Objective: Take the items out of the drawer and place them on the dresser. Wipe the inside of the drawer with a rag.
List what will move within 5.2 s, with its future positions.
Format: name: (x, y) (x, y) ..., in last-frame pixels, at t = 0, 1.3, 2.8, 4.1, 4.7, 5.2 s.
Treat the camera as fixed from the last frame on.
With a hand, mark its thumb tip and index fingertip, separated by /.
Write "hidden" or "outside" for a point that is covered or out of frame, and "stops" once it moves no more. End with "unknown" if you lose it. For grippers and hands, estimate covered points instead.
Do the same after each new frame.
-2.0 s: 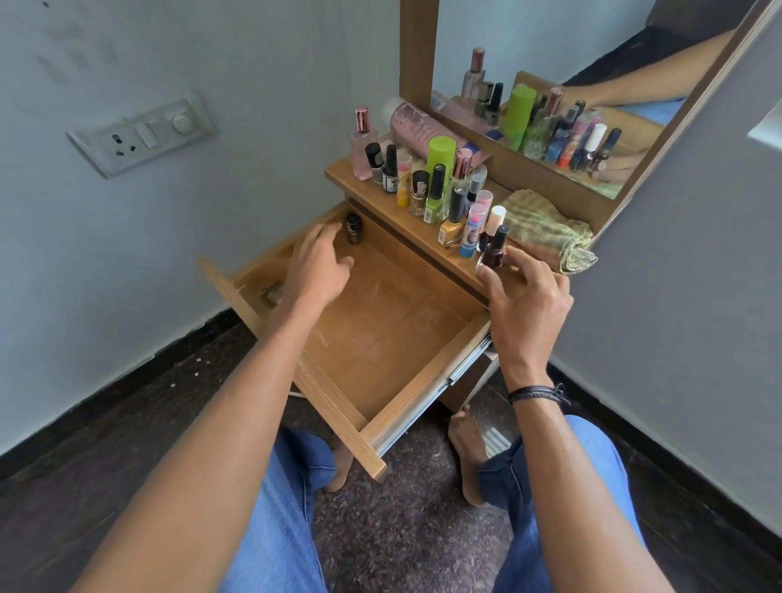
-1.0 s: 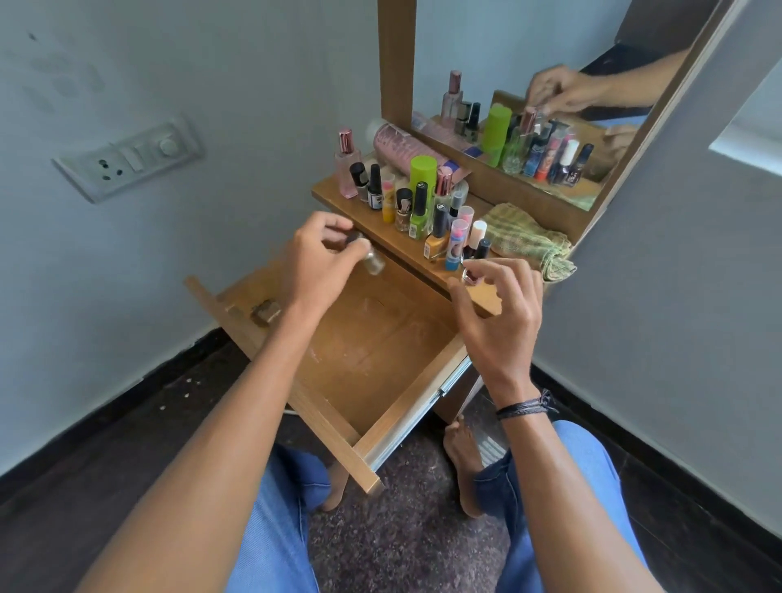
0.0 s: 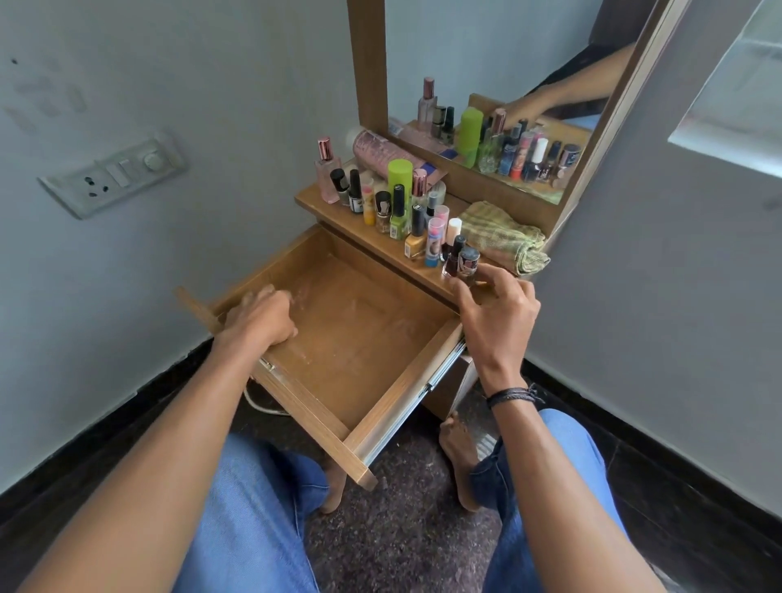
square beige nail polish bottle with tall black cap: hidden (285, 298) (498, 265) (479, 272) stops
green checked rag: (503, 237) (503, 237) (503, 237) (503, 237) (506, 229) (561, 340)
left hand: (293, 334)/(287, 300) (287, 306)/(286, 282) (485, 266)/(485, 248) (445, 301)/(446, 276) (304, 376)/(330, 350) (288, 389)/(322, 353)
right hand: (451, 279)/(473, 269) (452, 281)/(478, 263) (483, 284)/(492, 272) (502, 277)/(507, 261) (517, 249)/(515, 230) (572, 327)/(572, 323)

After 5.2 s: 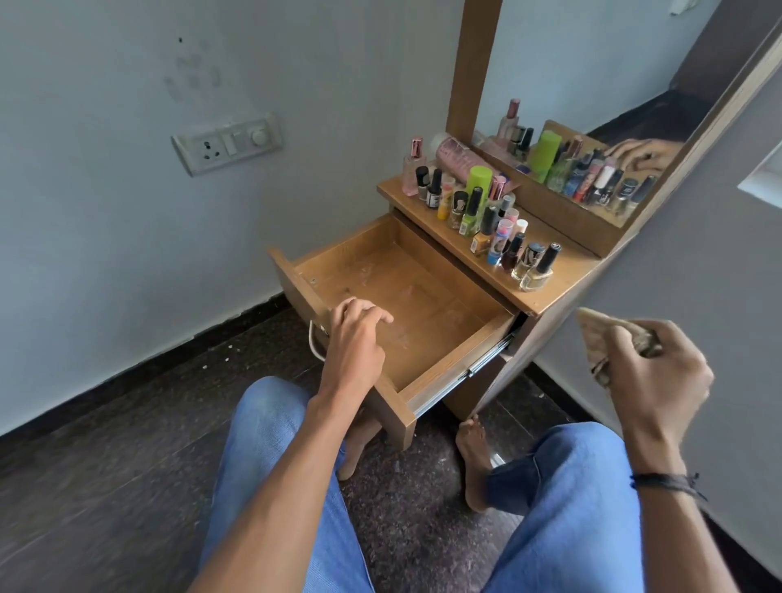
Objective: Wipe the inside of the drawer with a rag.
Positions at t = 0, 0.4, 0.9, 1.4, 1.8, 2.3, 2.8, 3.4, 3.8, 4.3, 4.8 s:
green checked rag: (608, 341) (463, 324) (419, 277) (377, 259) (338, 279) (382, 253) (337, 276) (340, 277) (380, 269) (339, 278) (365, 312)
left hand: (354, 343)/(387, 318) (346, 323)/(331, 284) (315, 284)/(274, 257) (306, 281)/(270, 264) (303, 270)/(271, 264) stops
right hand: (621, 331)/(621, 328) (482, 310)/(477, 306) (429, 270)/(430, 268) (385, 258)/(382, 244) (336, 303)/(320, 289) (377, 268)/(372, 253) (328, 299)/(317, 285) (335, 300)/(325, 282) (374, 279)/(366, 261) (329, 299)/(317, 284) (372, 346)/(343, 316)

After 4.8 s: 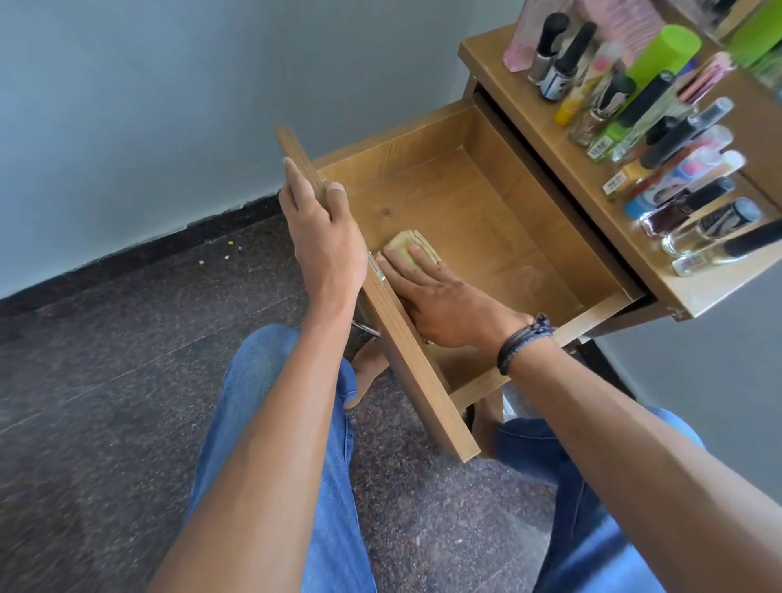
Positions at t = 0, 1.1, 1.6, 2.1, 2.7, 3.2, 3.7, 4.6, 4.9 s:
green checked rag: (411, 254) (485, 221) (430, 255) (454, 277) (473, 311) (486, 313) (436, 273) (461, 297) (428, 267)
right hand: (411, 300)/(378, 252) (475, 230)/(476, 192) (426, 273)/(413, 227) (446, 303)/(439, 244) (462, 309)/(471, 322) (500, 294)/(506, 312) (439, 298)/(422, 256) (475, 343)/(454, 275) (428, 321)/(416, 241)

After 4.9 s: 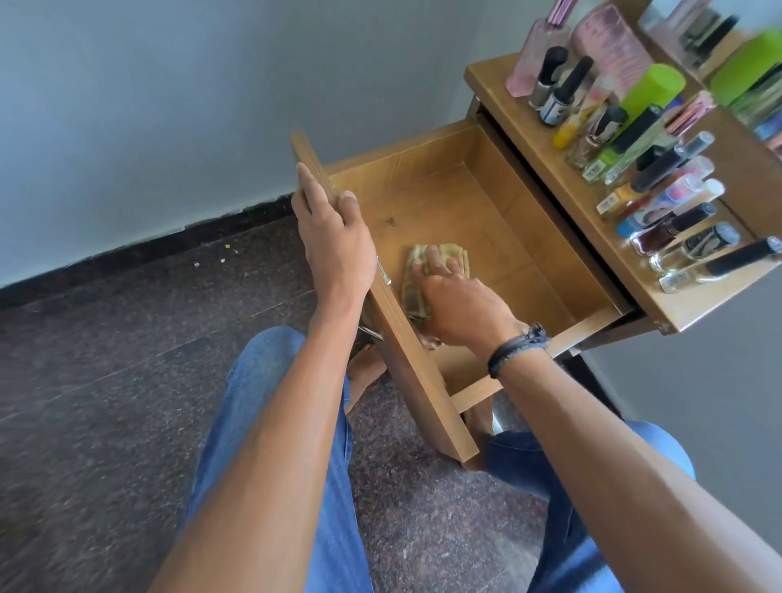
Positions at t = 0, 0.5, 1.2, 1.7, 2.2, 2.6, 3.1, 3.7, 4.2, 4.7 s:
green checked rag: (430, 278) (387, 230) (455, 217) (504, 312) (446, 321) (407, 214) (434, 269) (466, 329) (486, 324) (489, 315)
right hand: (429, 329)/(419, 252) (390, 275)/(353, 214) (442, 250)/(448, 188) (480, 333)/(506, 304) (449, 332)/(450, 325) (392, 225)/(399, 229) (414, 305)/(430, 269) (476, 340)/(479, 319) (488, 345)/(499, 318) (477, 354)/(505, 313)

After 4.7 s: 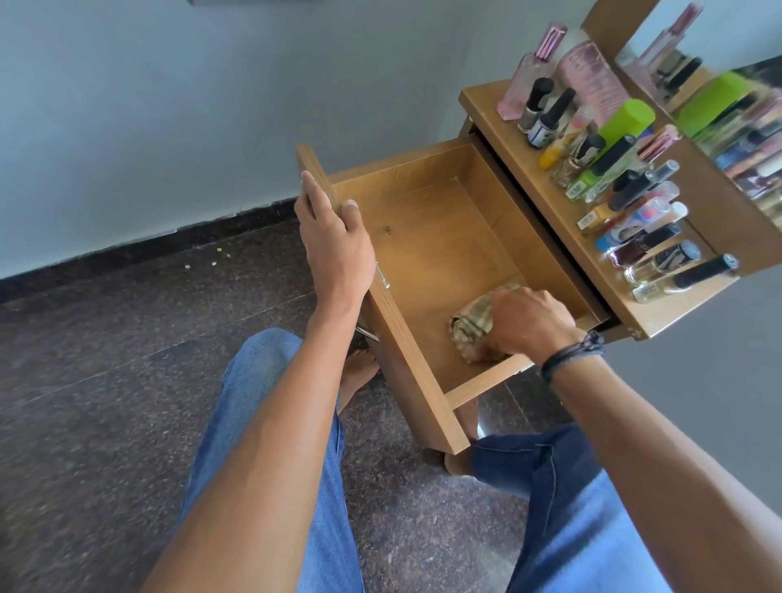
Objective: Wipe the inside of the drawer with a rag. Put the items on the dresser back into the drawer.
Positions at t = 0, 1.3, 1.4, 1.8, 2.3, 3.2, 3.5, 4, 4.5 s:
square beige nail polish bottle with tall black cap: (683, 279) (683, 279) (683, 279) (683, 279) (683, 279) (683, 279) (683, 279) (680, 281) (588, 312)
green checked rag: (478, 320) (437, 293) (435, 301) (522, 341) (767, 391) (701, 240) stops
left hand: (344, 200)/(301, 172) (347, 200)/(304, 173) (346, 200)/(300, 175) (383, 217)/(352, 151) (472, 259)/(486, 225) (468, 255)/(489, 237) (489, 263)/(508, 250) (475, 255)/(496, 244) (569, 287)/(564, 269)
right hand: (467, 356)/(493, 319) (419, 305)/(434, 277) (435, 310)/(433, 273) (523, 327)/(526, 290) (759, 383)/outside (740, 275)/(732, 243) (694, 293)/(727, 260) (645, 287)/(699, 263) (555, 319)/(602, 293)

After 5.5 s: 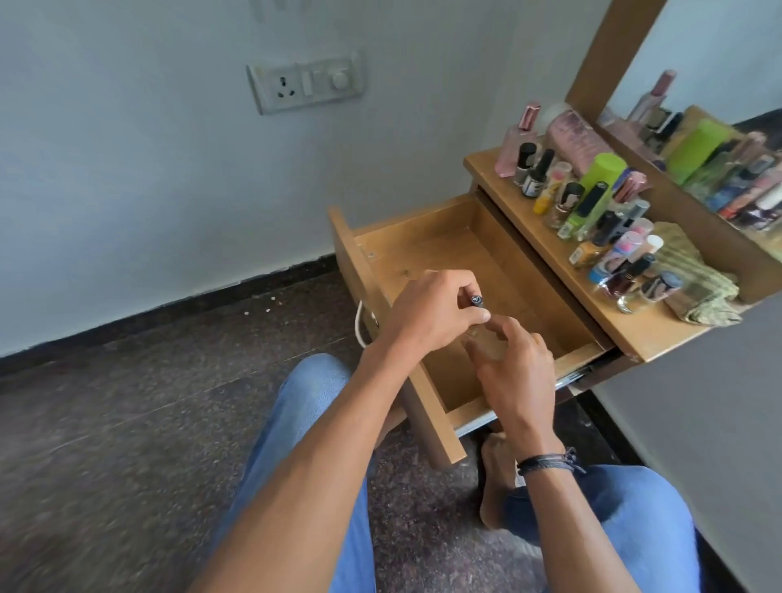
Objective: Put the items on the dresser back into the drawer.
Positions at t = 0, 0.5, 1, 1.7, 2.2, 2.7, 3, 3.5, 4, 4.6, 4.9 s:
small nail polish bottle with wide patterned black cap: (650, 291) (650, 291) (650, 291) (650, 291) (650, 291) (650, 291) (650, 291) (655, 293) (554, 294) (519, 291) (502, 279)
square beige nail polish bottle with tall black cap: (478, 315) (404, 271) (386, 264) (377, 248) stops
left hand: (489, 311)/(475, 307) (411, 264)/(400, 261) (392, 261)/(385, 253) (365, 259)/(356, 219) (366, 263)/(360, 222) (424, 253)/(429, 224) (495, 278)/(507, 255) (485, 273)/(494, 249) (553, 304)/(549, 279) (528, 295)/(521, 276) (508, 279)/(501, 264)
right hand: (467, 339)/(486, 320) (409, 294)/(405, 288) (396, 287)/(381, 266) (383, 264)/(388, 261) (410, 271)/(400, 253) (601, 269)/(595, 261) (682, 289)/(726, 273) (632, 295)/(681, 269) (539, 307)/(561, 284) (572, 303)/(584, 275) (611, 286)/(642, 276)

